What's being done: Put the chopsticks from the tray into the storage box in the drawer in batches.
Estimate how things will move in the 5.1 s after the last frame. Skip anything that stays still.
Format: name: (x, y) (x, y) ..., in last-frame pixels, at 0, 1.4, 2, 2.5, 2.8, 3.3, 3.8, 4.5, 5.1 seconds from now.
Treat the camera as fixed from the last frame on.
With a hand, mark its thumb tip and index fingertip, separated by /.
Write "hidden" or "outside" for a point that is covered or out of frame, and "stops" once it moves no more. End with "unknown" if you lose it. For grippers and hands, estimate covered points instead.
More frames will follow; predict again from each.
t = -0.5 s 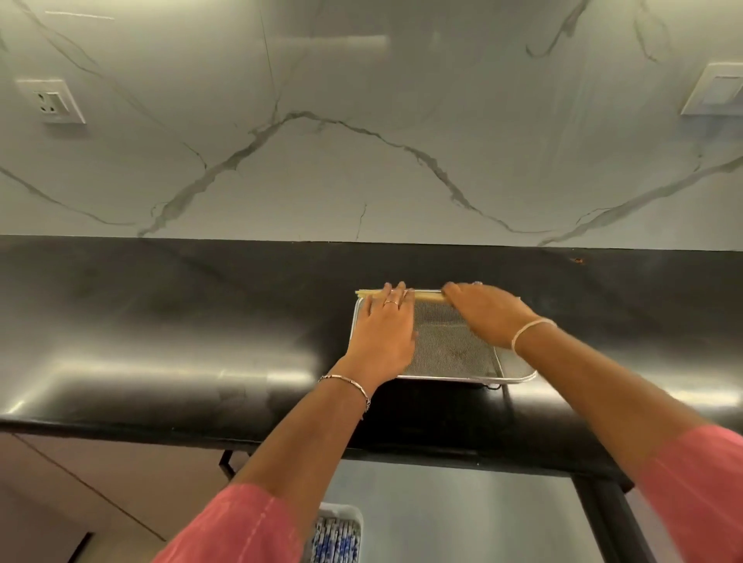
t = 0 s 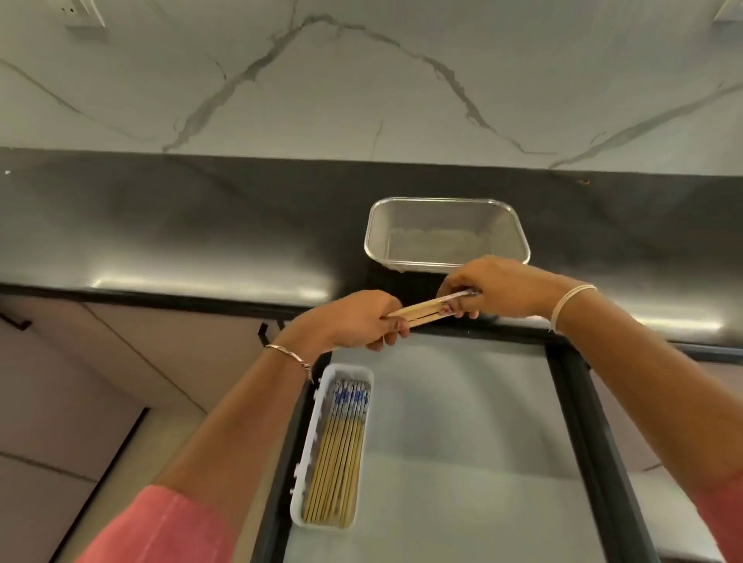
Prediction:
bunch of wooden chopsticks with blue patterned tops: (423, 311) (342, 430) hidden hidden hidden hidden hidden hidden hidden
left hand: (402, 320)/(404, 334) (343, 441)/(342, 452) (348, 458)/(345, 424) (349, 471)/(341, 419) (343, 481)/(333, 433) (351, 464)/(344, 417) (329, 490)/(349, 425) (325, 499)/(346, 427) (348, 485)/(342, 426)
right hand: (445, 306)/(441, 308) (363, 446)/(370, 419) (365, 449)/(369, 418) (363, 446)/(370, 418) (363, 446)/(369, 417) (363, 446)/(370, 417) (363, 445)/(368, 415) (363, 446)/(368, 415) (374, 462)/(376, 440)

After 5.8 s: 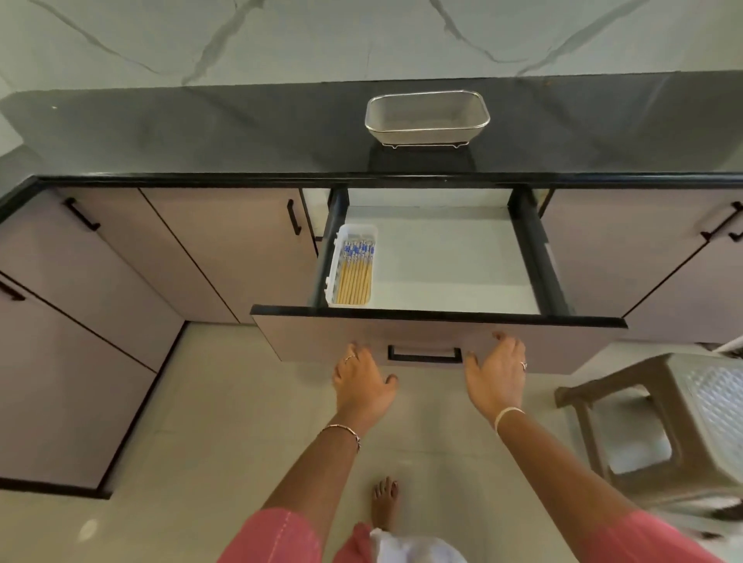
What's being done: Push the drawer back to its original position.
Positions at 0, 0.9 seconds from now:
kitchen drawer with black rails: (434, 284) (429, 235)
left hand: (392, 371)/(366, 345) (411, 284)/(381, 252)
right hand: (471, 354)/(494, 334) (451, 292)/(477, 259)

